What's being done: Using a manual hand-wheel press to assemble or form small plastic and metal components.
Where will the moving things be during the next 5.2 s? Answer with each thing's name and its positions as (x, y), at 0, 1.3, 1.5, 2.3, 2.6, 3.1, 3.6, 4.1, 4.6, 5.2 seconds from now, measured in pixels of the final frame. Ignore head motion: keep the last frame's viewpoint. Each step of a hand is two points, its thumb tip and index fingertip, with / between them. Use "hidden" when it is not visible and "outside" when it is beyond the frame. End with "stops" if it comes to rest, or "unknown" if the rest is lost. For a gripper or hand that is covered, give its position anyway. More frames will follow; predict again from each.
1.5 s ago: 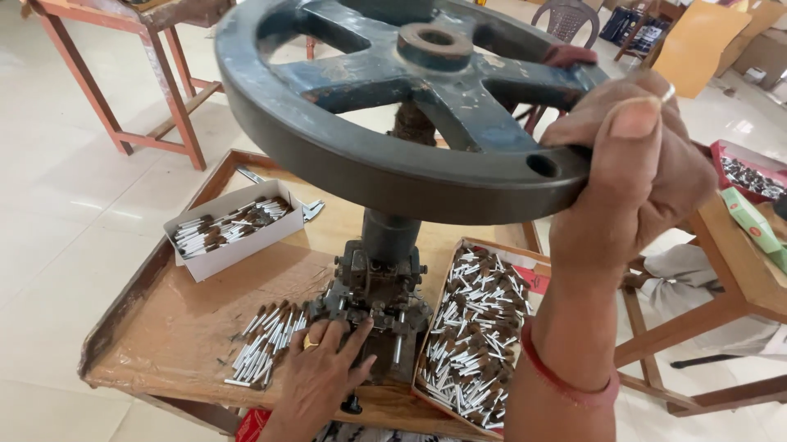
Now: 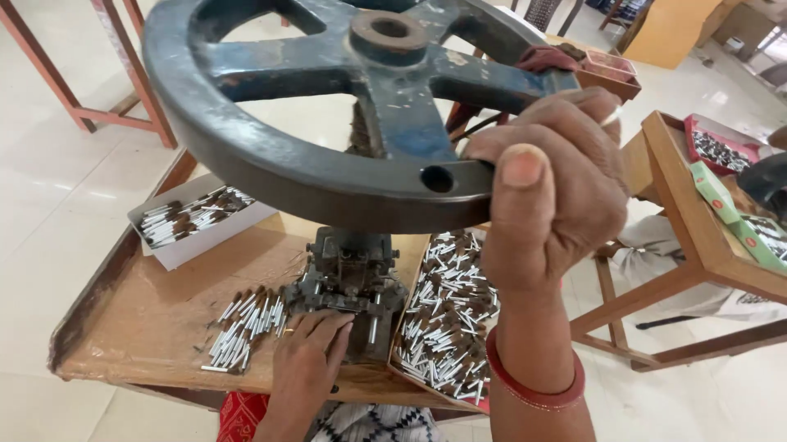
blue metal hand wheel: (386, 52) (352, 34) (319, 35) (346, 57) (352, 60) (392, 52) (394, 56) (398, 61) (377, 69) (388, 58)
small silver and brown component: hidden hidden hidden hidden hidden (215, 309) (342, 304) (352, 302) hidden hidden
left hand: (345, 330)/(345, 316) (244, 359)/(175, 337) (235, 366)/(169, 338) (230, 370)/(183, 338) (219, 321)/(215, 318) (220, 322)/(211, 315) (338, 315)/(334, 307) (355, 346)/(346, 302) (352, 329)/(344, 318) (308, 317)/(312, 315)
right hand: (523, 148)/(478, 156) (279, 151)/(327, 157) (290, 156)/(336, 163) (396, 187)/(417, 165) (428, 166)/(434, 160) (560, 115)/(511, 133) (564, 124)/(510, 145) (576, 126)/(513, 150) (250, 128)/(334, 203) (589, 137)/(515, 162)

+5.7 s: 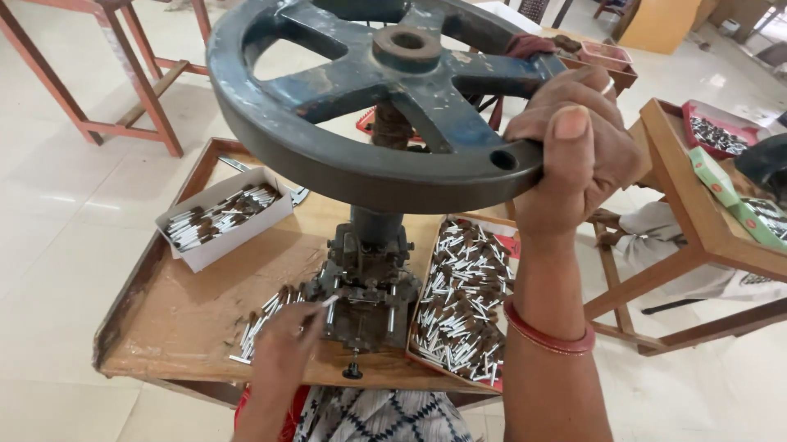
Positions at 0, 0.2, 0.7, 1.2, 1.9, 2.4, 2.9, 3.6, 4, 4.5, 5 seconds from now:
small silver and brown component: (323, 306) (363, 294) (368, 290) hidden hidden hidden hidden hidden hidden hidden hidden
left hand: (321, 315)/(319, 304) (361, 305)/(356, 299) (374, 332)/(361, 294) (376, 326)/(361, 295) (416, 337)/(412, 337) (246, 337)/(239, 332) (369, 302)/(356, 298) (373, 330)/(365, 292) (375, 333)/(364, 299) (372, 316)/(362, 298) (315, 317)/(307, 326)
right hand: (571, 115)/(514, 146) (571, 116)/(515, 147) (570, 119)/(512, 144) (496, 130)/(475, 172) (578, 121)/(522, 149) (575, 127)/(545, 155) (561, 125)/(507, 146) (571, 116)/(518, 145) (568, 115)/(518, 145) (461, 158)/(444, 173) (597, 109)/(534, 136)

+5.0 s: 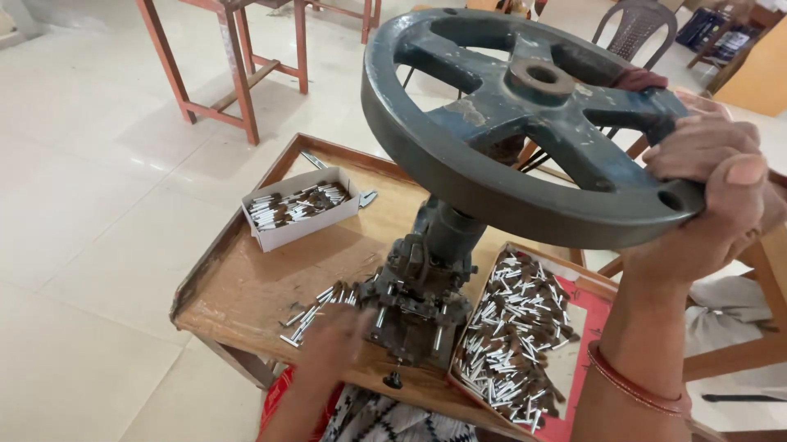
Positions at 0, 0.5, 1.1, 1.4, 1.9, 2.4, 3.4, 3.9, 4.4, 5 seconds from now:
small silver and brown component: hidden (392, 317) (418, 302) (417, 303) (420, 302) (422, 299) hidden hidden hidden hidden
small silver and brown component: hidden hidden hidden hidden hidden hidden hidden (317, 309) (411, 295) hidden
left hand: (367, 317)/(357, 323) (390, 324)/(384, 317) (420, 343)/(410, 306) (418, 352)/(413, 307) (417, 339)/(413, 306) (420, 337)/(416, 307) (332, 293)/(327, 296) (335, 302)/(333, 294) (428, 328)/(408, 297) (416, 327)/(416, 306)
right hand: (739, 167)/(649, 182) (738, 153)/(655, 171) (747, 150)/(659, 171) (739, 146)/(659, 171) (754, 143)/(665, 168) (744, 154)/(653, 182) (753, 165)/(658, 182) (737, 171)/(656, 181) (738, 167)/(644, 185) (430, 168)/(466, 185)

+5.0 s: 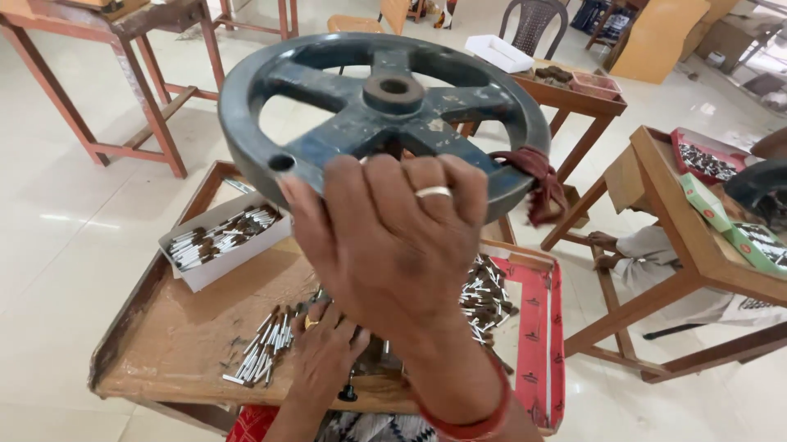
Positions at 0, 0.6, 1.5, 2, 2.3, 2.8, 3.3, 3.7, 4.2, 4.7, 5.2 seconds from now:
blue metal hand wheel: (392, 103) (414, 105) (410, 96) (413, 100) (411, 109) (410, 96) (414, 104) (406, 104) (406, 102) (405, 104) (400, 100)
left hand: (364, 336)/(362, 315) (379, 351)/(372, 343) (358, 319)/(351, 314) (370, 350)/(358, 318) (364, 344)/(363, 323) (439, 358)/(449, 334) (244, 347)/(240, 346) (355, 333)/(350, 328) (369, 353)/(358, 315) (369, 333)/(364, 313) (406, 353)/(402, 349)
right hand: (303, 185)/(347, 196) (590, 149)/(535, 169) (573, 142)/(518, 165) (579, 143)/(522, 169) (309, 171)/(351, 190) (578, 146)/(525, 165) (576, 161)/(522, 179) (567, 166)/(515, 176) (558, 160)/(505, 176) (333, 179)/(369, 184) (569, 160)/(516, 173)

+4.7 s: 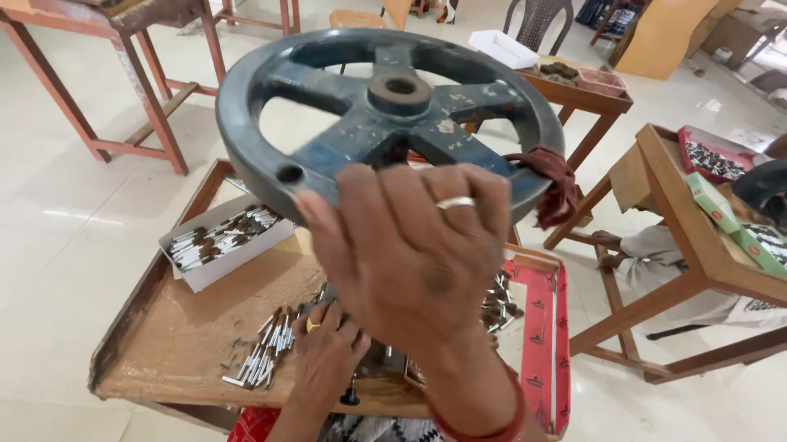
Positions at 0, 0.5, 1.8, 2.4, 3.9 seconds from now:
small silver and brown component: hidden hidden (363, 315) (381, 323) hidden
left hand: (368, 337)/(363, 316) (406, 357)/(402, 353) (370, 354)/(358, 320) (364, 339)/(382, 321) (357, 328)/(348, 323)
right hand: (323, 186)/(362, 189) (573, 160)/(516, 173) (575, 159)/(513, 180) (548, 161)/(504, 171) (561, 162)/(502, 177)

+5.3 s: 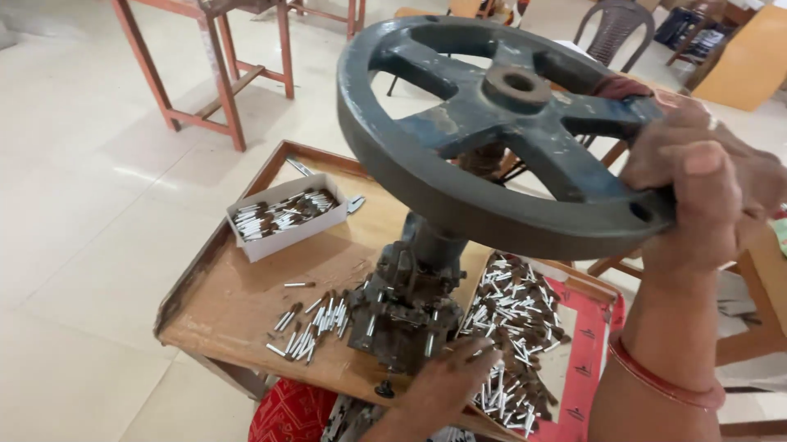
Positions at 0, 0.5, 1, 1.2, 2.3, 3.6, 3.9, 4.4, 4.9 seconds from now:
blue metal hand wheel: (513, 102) (526, 107) (521, 107) (527, 106) (504, 103) (526, 106) (526, 100) (544, 106) (513, 111)
small silver and brown component: hidden hidden (408, 315) (411, 311) (433, 328) hidden hidden hidden hidden
left hand: (479, 377)/(494, 351) (291, 324)/(283, 320) (414, 328)/(401, 318) (420, 344)/(403, 308) (421, 341)/(429, 331) (417, 344)/(403, 301) (409, 355)/(405, 313) (418, 334)/(408, 315) (354, 322)/(367, 301)
right hand: (678, 165)/(625, 196) (686, 179)/(619, 191) (715, 157)/(642, 191) (723, 158)/(639, 190) (683, 186)/(608, 195) (706, 172)/(627, 189) (700, 174)/(623, 195) (620, 204)/(579, 207) (691, 197)/(617, 198)

